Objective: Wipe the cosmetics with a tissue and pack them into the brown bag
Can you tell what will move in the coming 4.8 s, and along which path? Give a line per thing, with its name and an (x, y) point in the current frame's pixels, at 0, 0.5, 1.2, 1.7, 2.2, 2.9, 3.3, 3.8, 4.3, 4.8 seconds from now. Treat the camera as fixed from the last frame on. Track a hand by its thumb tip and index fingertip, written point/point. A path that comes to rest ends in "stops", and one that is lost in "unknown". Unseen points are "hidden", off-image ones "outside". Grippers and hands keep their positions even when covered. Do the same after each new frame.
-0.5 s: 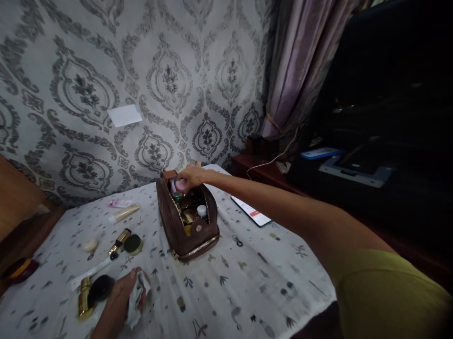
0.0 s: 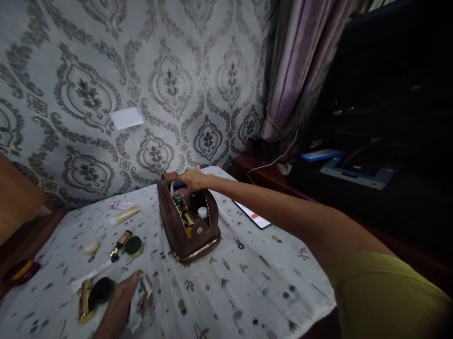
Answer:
white tissue: (139, 300) (140, 299) (121, 286) (23, 267) (71, 273) (155, 281) (145, 294) (151, 285) (145, 285) (144, 289)
red jar with amber-gold lid: (22, 272) (22, 272) (22, 272) hidden hidden (148, 269) (150, 300) (159, 262) (162, 276) (165, 279)
left hand: (145, 270)/(144, 295) (144, 268)/(145, 295) (117, 264)/(124, 279) (32, 265)/(28, 260) unknown

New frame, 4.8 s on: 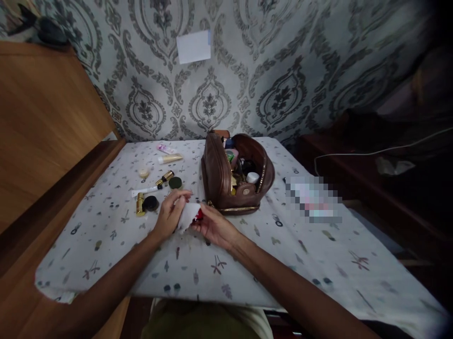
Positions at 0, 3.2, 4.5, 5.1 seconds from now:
white tissue: (188, 216) (189, 223) (192, 225) (194, 225)
red jar with amber-gold lid: (198, 217) (229, 187) (244, 154) (241, 162)
left hand: (184, 197)/(191, 196) (196, 206)/(194, 207) (200, 207)/(198, 213) (202, 208)/(200, 215)
right hand: (199, 203)/(192, 207) (218, 204)/(225, 174) (243, 165)/(243, 158) (243, 171)/(234, 162)

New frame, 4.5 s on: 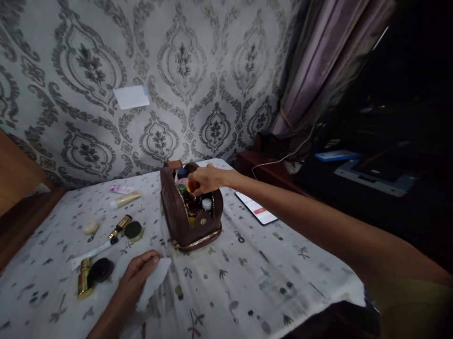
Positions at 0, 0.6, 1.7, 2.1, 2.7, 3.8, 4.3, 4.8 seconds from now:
white tissue: (154, 282) (156, 282) (153, 280) (131, 233) (146, 258) (150, 262) (143, 261) (143, 263)
red jar with amber-gold lid: (193, 185) (193, 191) stops
jar with dark green lid: (134, 231) (134, 231) (134, 231) hidden hidden (161, 254) (153, 265) (157, 259)
left hand: (160, 256)/(160, 262) (162, 256)/(163, 264) (158, 254)/(158, 265) (129, 229)/(135, 223) (146, 244)/(152, 239) (151, 257)/(148, 250) (140, 245)/(148, 239) (144, 252)/(151, 256)
right hand: (194, 195)/(194, 188) (196, 201)/(187, 193) (191, 217)/(185, 218) (159, 271)/(152, 268) (157, 276)/(151, 243) (159, 273)/(160, 252) (157, 266)/(151, 246) (154, 273)/(154, 257)

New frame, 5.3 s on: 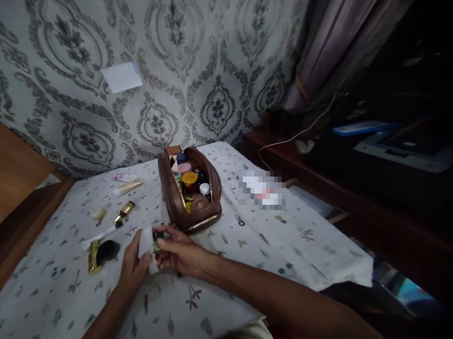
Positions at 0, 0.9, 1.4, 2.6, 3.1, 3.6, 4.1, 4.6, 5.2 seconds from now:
white tissue: (147, 248) (144, 245) (152, 238) (160, 248) (160, 245) (162, 245) (161, 240) (161, 248) (162, 249)
jar with dark green lid: (159, 239) (183, 218) (209, 179) hidden (188, 192) stops
left hand: (149, 248)/(152, 233) (145, 229)/(141, 225) (157, 224)/(154, 228) (163, 236)/(167, 235) stops
right hand: (159, 241)/(153, 232) (187, 250)/(172, 201) (206, 191)/(204, 166) (187, 195)/(185, 188) (195, 167)/(193, 176) unknown

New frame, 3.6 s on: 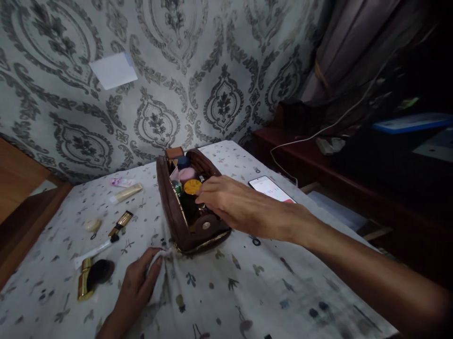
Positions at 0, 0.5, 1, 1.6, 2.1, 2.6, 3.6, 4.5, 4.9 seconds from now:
white tissue: (159, 272) (158, 266) (158, 278) (158, 279) (138, 278) (43, 283) (145, 283) (141, 288) (140, 290)
jar with black lid: (101, 272) (101, 272) (101, 272) (101, 272) (101, 272) (101, 272) (170, 285) (166, 294) (159, 292)
left hand: (162, 260)/(165, 257) (160, 264)/(167, 262) (160, 265)/(166, 261) (161, 265)/(168, 260) (141, 262)/(146, 258) (49, 265)/(58, 265) (145, 277)/(144, 286) unknown

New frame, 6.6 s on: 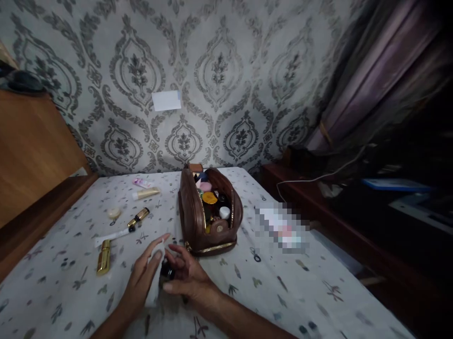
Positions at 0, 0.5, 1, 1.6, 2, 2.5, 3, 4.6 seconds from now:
white tissue: (155, 275) (155, 281) (180, 296) (212, 272) (212, 264) hidden hidden (186, 245)
jar with black lid: (167, 270) (168, 266) (190, 255) (224, 208) (219, 223) (218, 223) (220, 222) (217, 214)
left hand: (161, 249)/(166, 239) (161, 251)/(169, 248) (186, 263)/(189, 244) (212, 259)/(220, 234) (210, 259)/(219, 237) (208, 261)/(218, 238) (209, 262)/(217, 234) (190, 229)/(189, 222)
right hand: (164, 296)/(168, 248) (168, 282)/(170, 243) (183, 276)/(187, 239) (224, 216)/(220, 197) (220, 229)/(213, 219) (218, 231)/(212, 222) (219, 230)/(213, 213) (223, 215)/(216, 208)

